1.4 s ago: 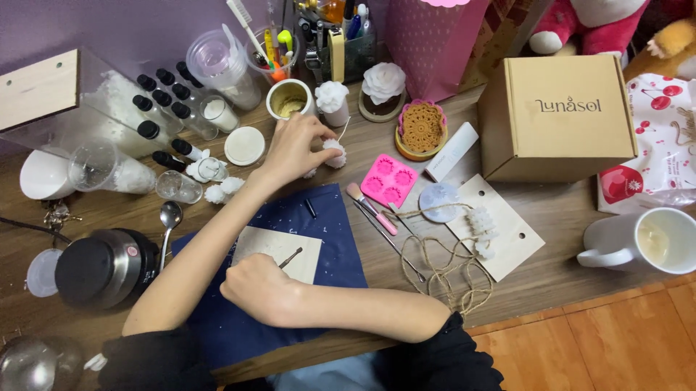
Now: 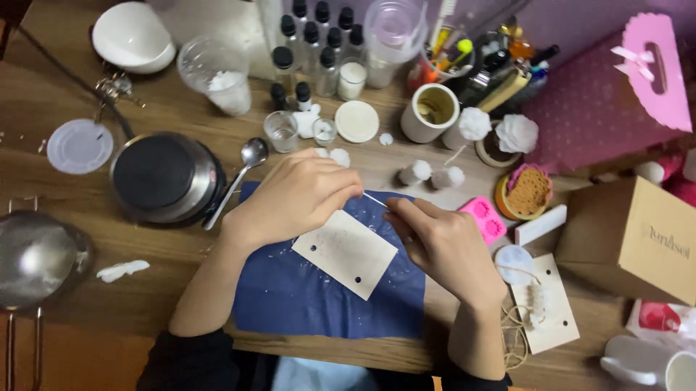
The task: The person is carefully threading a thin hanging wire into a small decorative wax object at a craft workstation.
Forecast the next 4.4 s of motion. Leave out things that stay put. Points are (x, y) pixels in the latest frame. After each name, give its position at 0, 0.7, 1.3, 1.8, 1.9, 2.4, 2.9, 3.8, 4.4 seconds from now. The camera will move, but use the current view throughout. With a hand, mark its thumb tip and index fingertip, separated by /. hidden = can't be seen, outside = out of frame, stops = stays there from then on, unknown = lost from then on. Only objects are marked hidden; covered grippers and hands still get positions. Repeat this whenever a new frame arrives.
small white wax flower: (339, 159) (342, 159) (343, 156) (351, 163) (341, 168) (335, 178) (340, 200) (342, 160) (342, 160)
thin metal needle: (378, 202) (398, 213) (398, 212) (393, 189) (394, 191) (385, 210) (374, 219) (409, 200) (372, 210)
left hand: (356, 182)/(359, 193) (346, 172)/(346, 147) (343, 163)/(346, 144) (367, 170)/(370, 166) (367, 169)/(356, 182) (338, 146)/(367, 157) (339, 158)/(376, 144) (329, 141)/(342, 114) (336, 153)/(355, 145)
right hand: (398, 219)/(388, 218) (423, 235)/(422, 234) (425, 237)/(423, 233) (417, 209)/(413, 207) (421, 209)/(413, 204) (415, 221)/(398, 208) (418, 227)/(394, 218) (425, 221)/(422, 213) (388, 226)/(393, 218)

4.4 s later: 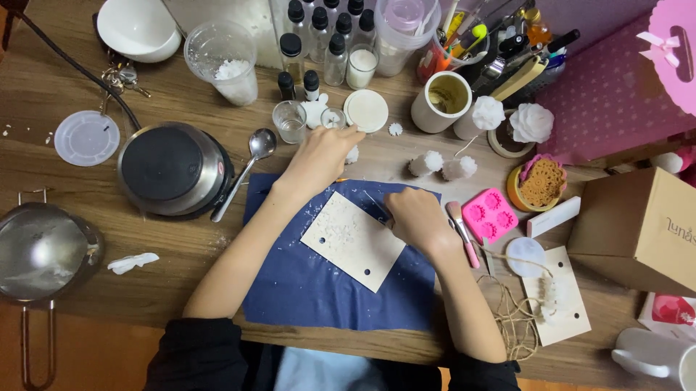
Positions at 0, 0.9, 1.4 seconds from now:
thin metal needle: (380, 205) (411, 256) (443, 308)
left hand: (344, 147)/(363, 138) (386, 194)/(407, 171) (398, 332)/(409, 277)
right hand: (396, 221)/(401, 213) (358, 272)/(333, 191) (410, 223)/(356, 217)

